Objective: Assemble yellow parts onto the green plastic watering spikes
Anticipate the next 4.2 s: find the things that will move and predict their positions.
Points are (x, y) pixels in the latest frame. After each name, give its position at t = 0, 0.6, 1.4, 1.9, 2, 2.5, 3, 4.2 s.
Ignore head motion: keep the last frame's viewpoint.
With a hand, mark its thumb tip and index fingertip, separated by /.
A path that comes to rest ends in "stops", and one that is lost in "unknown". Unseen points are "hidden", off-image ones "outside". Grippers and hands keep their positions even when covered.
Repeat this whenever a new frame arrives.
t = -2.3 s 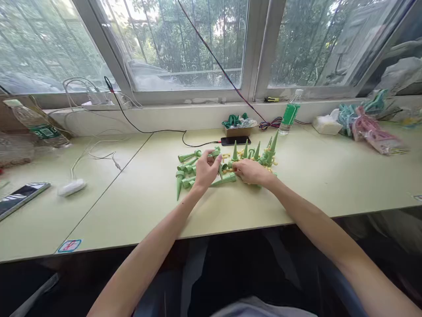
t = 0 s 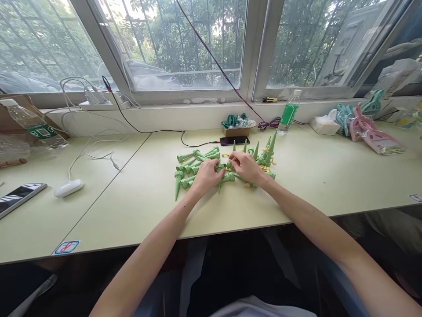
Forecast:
left hand: (224, 169)/(220, 171) (223, 170)/(217, 175) (228, 162)/(229, 162) (227, 157)/(225, 163) (226, 157)/(225, 163) (225, 156)/(223, 164) (219, 156)/(218, 162) (222, 169)/(219, 170)

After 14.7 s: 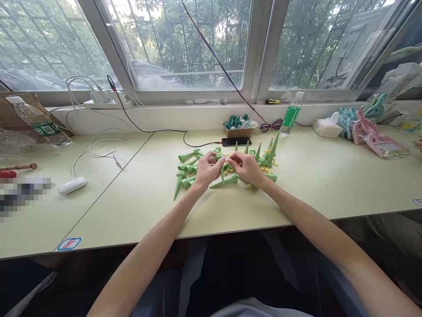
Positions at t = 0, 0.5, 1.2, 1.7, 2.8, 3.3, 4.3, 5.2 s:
green plastic watering spike: (222, 169) (222, 169) (222, 169) (223, 169) (222, 169) (222, 169) (222, 166) (234, 157)

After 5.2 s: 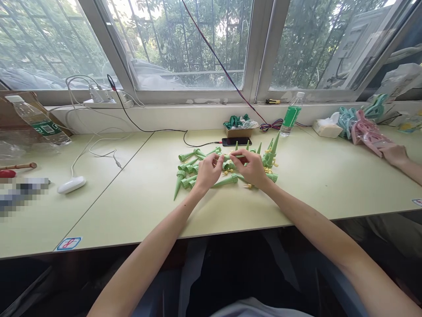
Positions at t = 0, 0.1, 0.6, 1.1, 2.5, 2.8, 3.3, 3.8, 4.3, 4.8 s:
green plastic watering spike: (234, 157) (236, 157) (243, 157) (245, 159) hidden hidden hidden hidden hidden (248, 166)
green plastic watering spike: (227, 180) (227, 180) (227, 180) (227, 180) (230, 177) (229, 169) (225, 160) (225, 157) (207, 154) (208, 157)
left hand: (225, 156)/(222, 164) (225, 158)/(222, 163) (226, 173)/(225, 172) (234, 175)/(230, 179) (241, 178)/(231, 182) (238, 170)/(234, 169) (232, 159)/(227, 160) (230, 156)/(227, 158) (205, 140)/(206, 154) (206, 141)/(208, 157)
right hand: (231, 156)/(231, 158) (232, 155)/(232, 157) (237, 152)/(237, 155) (238, 150)/(238, 157) (239, 150)/(240, 145) (238, 151)/(237, 157) (232, 158)/(230, 159) (228, 162)/(225, 159) (230, 160)/(229, 166) (218, 179)/(224, 186)

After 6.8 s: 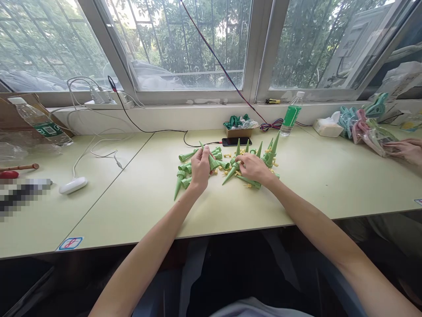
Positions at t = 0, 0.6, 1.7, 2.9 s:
right hand: (241, 165)/(235, 163) (241, 163)/(237, 165) (236, 171)/(232, 163) (221, 163)/(218, 166)

